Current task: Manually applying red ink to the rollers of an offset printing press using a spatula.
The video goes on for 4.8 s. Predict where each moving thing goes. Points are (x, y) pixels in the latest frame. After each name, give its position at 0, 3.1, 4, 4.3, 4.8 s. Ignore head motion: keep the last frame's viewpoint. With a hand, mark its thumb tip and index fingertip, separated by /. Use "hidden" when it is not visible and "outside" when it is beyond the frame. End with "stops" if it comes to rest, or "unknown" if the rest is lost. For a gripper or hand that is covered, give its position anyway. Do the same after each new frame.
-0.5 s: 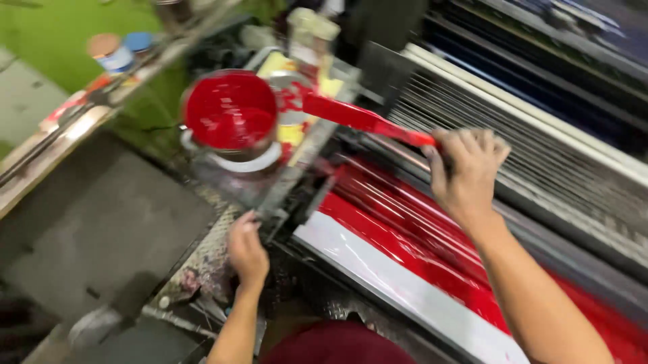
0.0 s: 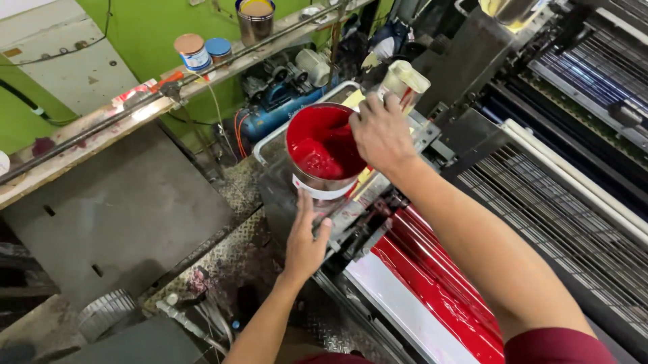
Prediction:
red ink spatula: (342, 132) outside outside (502, 355) outside
right hand: (361, 132)/(362, 123) outside outside (535, 358)/(532, 353) outside

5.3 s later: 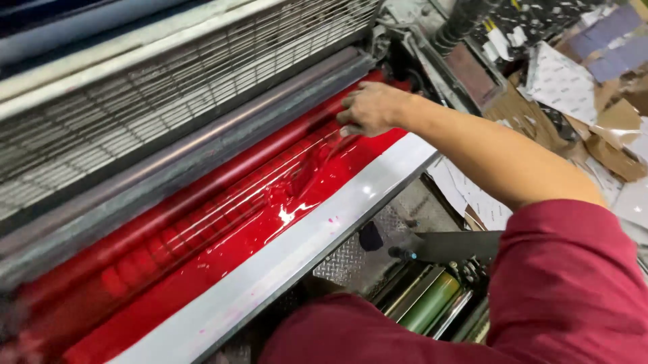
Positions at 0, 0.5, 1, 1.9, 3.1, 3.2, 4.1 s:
red ink spatula: (326, 157) (282, 180) (253, 186) (263, 152) outside outside outside
left hand: (100, 335)/(84, 337) outside outside outside outside outside outside
right hand: (346, 136)/(347, 122) (291, 155)/(284, 142) (257, 164)/(249, 159) (277, 133)/(271, 116) outside outside outside

